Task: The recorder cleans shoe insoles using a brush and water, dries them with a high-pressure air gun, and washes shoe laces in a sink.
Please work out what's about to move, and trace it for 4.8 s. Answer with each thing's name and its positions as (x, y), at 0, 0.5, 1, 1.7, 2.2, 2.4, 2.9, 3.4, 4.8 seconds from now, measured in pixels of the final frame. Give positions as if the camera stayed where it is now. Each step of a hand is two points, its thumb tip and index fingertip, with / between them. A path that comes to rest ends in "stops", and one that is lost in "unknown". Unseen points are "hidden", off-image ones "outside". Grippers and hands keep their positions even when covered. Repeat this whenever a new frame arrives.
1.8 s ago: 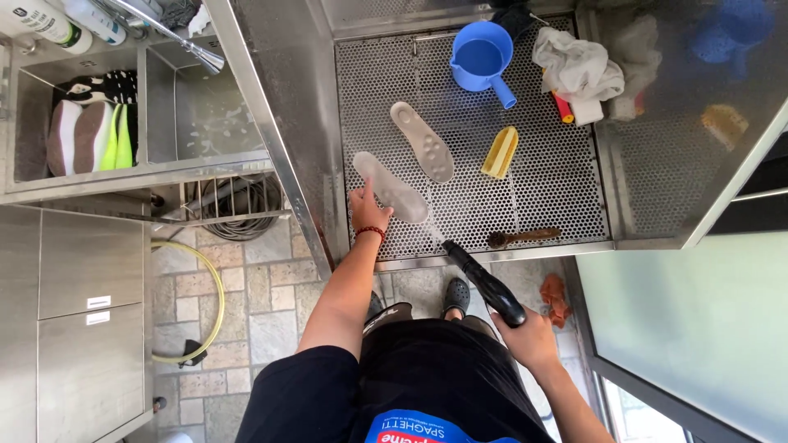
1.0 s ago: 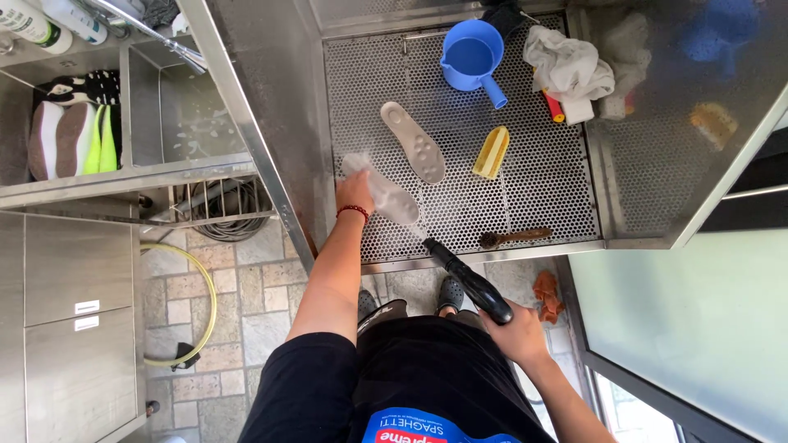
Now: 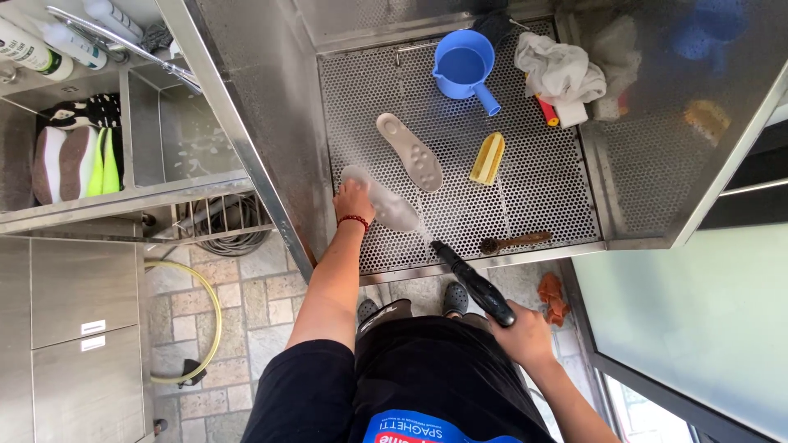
black spray gun: (478, 287) (466, 284) (492, 299) (471, 287) (446, 249) (439, 238) (430, 233) (485, 289) (446, 236)
left hand: (370, 205)/(364, 189) (370, 205)/(365, 182) (372, 206)/(363, 180) (385, 218)/(370, 211) (388, 221)/(370, 211) (389, 221)/(368, 210) (387, 218)/(368, 209) (409, 249)/(401, 234) (413, 252)/(416, 229)
right hand: (487, 315)/(499, 313) (481, 309)/(491, 307) (502, 330)/(510, 327) (480, 318)/(488, 311) (450, 278)/(464, 277) (443, 268)/(457, 270) (439, 260)/(453, 259) (486, 319)/(503, 320) (451, 268)/(470, 266)

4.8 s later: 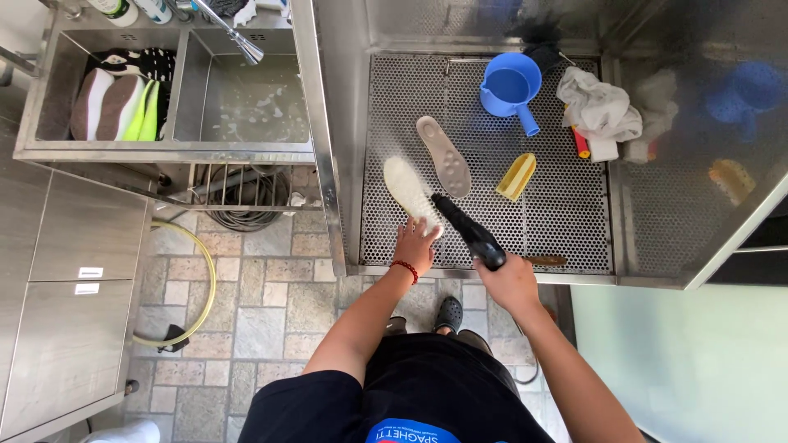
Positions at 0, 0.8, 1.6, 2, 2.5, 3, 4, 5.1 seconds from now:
black spray gun: (472, 234) (490, 272) (477, 268) (512, 297) (489, 297) (485, 268) (513, 294) (550, 275)
beige insole with white underside: (412, 197) (410, 195) (415, 200) (416, 208) (415, 213) (413, 213) (420, 198) (551, 203)
left hand: (430, 250)/(437, 227) (435, 255)/(435, 228) (414, 201)/(415, 184) (406, 211)/(395, 194) (428, 249)/(421, 228) (436, 252)/(426, 228) (415, 216)/(415, 206) (469, 219)/(460, 192)
right hand: (472, 265)/(490, 267) (492, 302)/(510, 316) (479, 298)/(492, 298) (509, 328)/(518, 337) (492, 325)/(503, 330) (484, 297)/(500, 303) (508, 326)/(520, 328) (554, 308)/(566, 318)

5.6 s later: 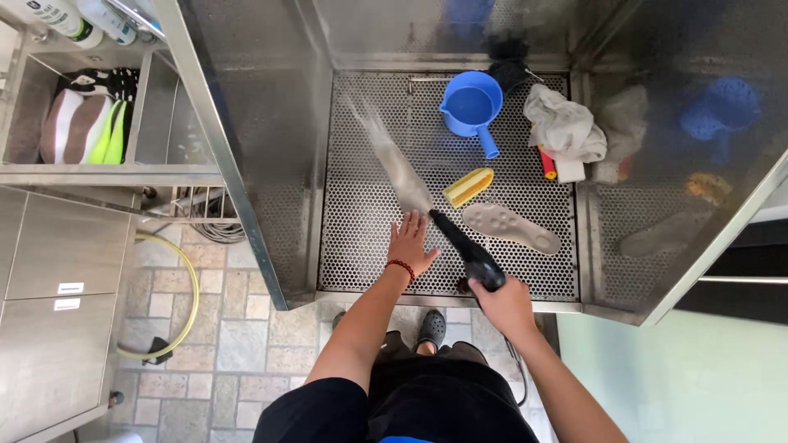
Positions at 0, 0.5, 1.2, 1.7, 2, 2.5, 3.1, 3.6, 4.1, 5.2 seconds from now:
black spray gun: (470, 252) (456, 229) (470, 241) (495, 295) (488, 291) (466, 258) (480, 328) (477, 332) (467, 316) (465, 293)
beige insole with white underside: (403, 176) (401, 179) (405, 181) (404, 184) (403, 182) (400, 179) (404, 185) (403, 191) (394, 215) (386, 219)
left hand: (439, 248)/(424, 215) (439, 255)/(425, 217) (433, 258)/(426, 218) (436, 258)/(425, 217) (436, 258)/(425, 217) (435, 260)/(424, 217) (385, 174)/(381, 161) (365, 189)/(361, 194) (389, 252)/(385, 256) (402, 258)/(388, 261)
right hand: (470, 280)/(488, 286) (459, 256)/(475, 256) (470, 270)/(484, 272) (491, 329)/(507, 338) (485, 325)/(502, 335) (466, 290)/(482, 294) (476, 363)/(492, 364) (468, 369)/(479, 372) (462, 351)/(478, 355) (458, 328)/(476, 332)

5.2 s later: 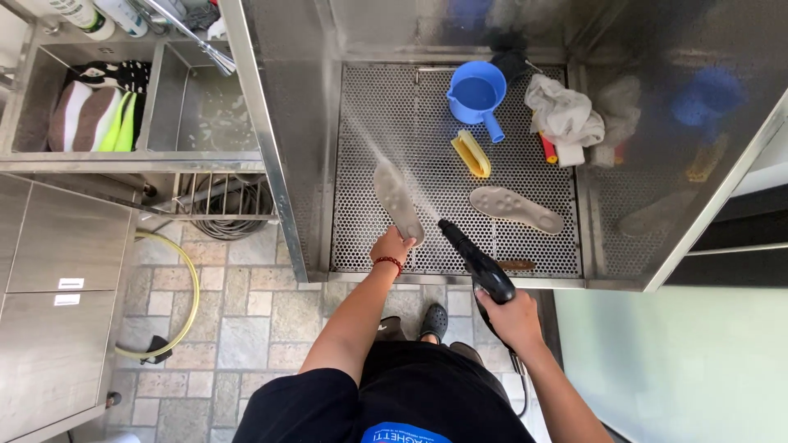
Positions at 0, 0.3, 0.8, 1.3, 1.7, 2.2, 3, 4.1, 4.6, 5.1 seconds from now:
black spray gun: (481, 263) (473, 266) (473, 273) (460, 236) (448, 221) (470, 264) (471, 279) (475, 269) (470, 286) (482, 282)
beige insole with white underside: (398, 203) (394, 197) (395, 200) (397, 205) (396, 202) (396, 203) (396, 202) (394, 203) (392, 203) (382, 206)
left hand: (414, 239)/(400, 243) (414, 239)/(400, 220) (408, 249)/(411, 228) (410, 247)/(413, 228) (414, 248)/(414, 228) (423, 261)/(408, 230) (422, 246)/(409, 232) (397, 237)/(395, 241) (399, 240)/(398, 233) (399, 240)/(401, 232)
right hand: (477, 295)/(493, 301) (475, 297)/(490, 305) (475, 301)/(495, 309) (460, 265)/(477, 264) (452, 249)/(470, 249) (474, 291)/(494, 292) (472, 309)/(485, 309) (471, 300)/(487, 307) (477, 313)/(498, 319) (484, 315)/(500, 319)

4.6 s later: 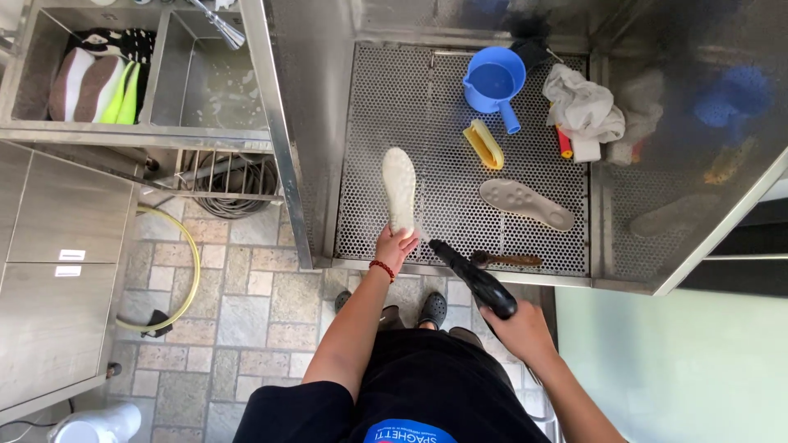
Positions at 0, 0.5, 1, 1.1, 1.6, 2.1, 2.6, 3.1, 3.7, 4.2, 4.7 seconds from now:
black spray gun: (478, 281) (490, 278) (468, 249) (476, 257) (482, 286) (495, 255) (577, 279) (599, 299) (594, 235) (551, 167) hidden
beige insole with white underside: (527, 203) (527, 203) (527, 203) (527, 203) (527, 203) (527, 203) (527, 203) (524, 199) (469, 202) (389, 222) (113, 260)
beige insole with white underside: (400, 192) (390, 194) (391, 194) (393, 196) (408, 182) (415, 189) (424, 186) (551, 190) (501, 184) (356, 209) (63, 272)
left hand: (405, 230)/(404, 222) (405, 230)/(407, 222) (409, 230)/(406, 221) (411, 231)/(405, 224) (407, 221)/(402, 208) (409, 229)/(408, 217) (408, 212)/(409, 198) (560, 226)/(564, 196) (480, 214)/(476, 186) (363, 251)/(355, 214) (93, 291)/(77, 269)
right hand: (483, 309)/(503, 316) (491, 311)/(506, 316) (470, 283)/(487, 284) (475, 291)/(491, 291) (491, 317)/(500, 312) (506, 290)/(516, 287) (562, 307)/(569, 317) (586, 325)/(590, 328) (583, 259)/(588, 280) (553, 184)/(604, 178) (178, 314)/(171, 281)

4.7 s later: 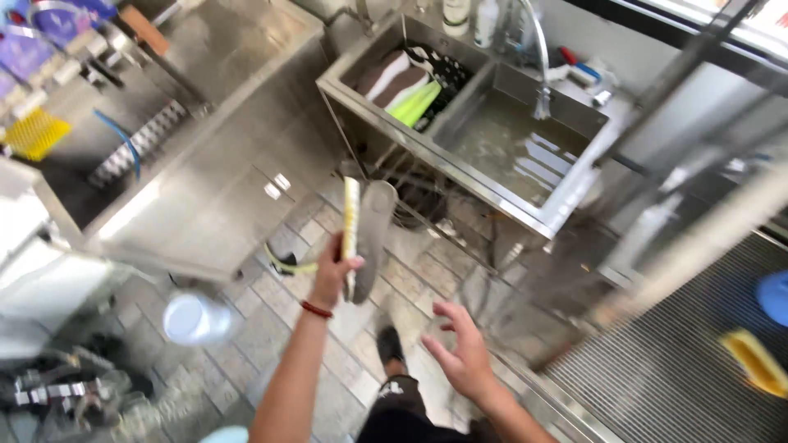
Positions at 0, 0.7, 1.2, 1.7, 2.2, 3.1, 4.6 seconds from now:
beige insole with white underside: (372, 240) (451, 144) (450, 106) (428, 114) (424, 110) (417, 101) (417, 101)
beige insole with white underside: (351, 234) (430, 124) (436, 83) (420, 103) (412, 84) (392, 39) hidden
neon green and grey insole: (409, 101) (409, 101) (422, 91) (387, 70) (385, 57) (406, 11) (639, 377)
neon green and grey insole: (421, 105) (421, 105) (426, 92) (404, 75) (402, 63) (439, 36) (619, 433)
left hand: (361, 263)/(355, 235) (389, 131)/(386, 121) (413, 113)/(414, 89) (379, 73)/(389, 72) (378, 58)/(389, 60) (396, 10)/(412, 19) (610, 395)/(629, 364)
right hand: (428, 339)/(437, 306) (429, 146)/(432, 150) (438, 103)/(439, 110) (415, 122)/(417, 128) (407, 145)/(414, 147) (429, 57)/(440, 44) outside

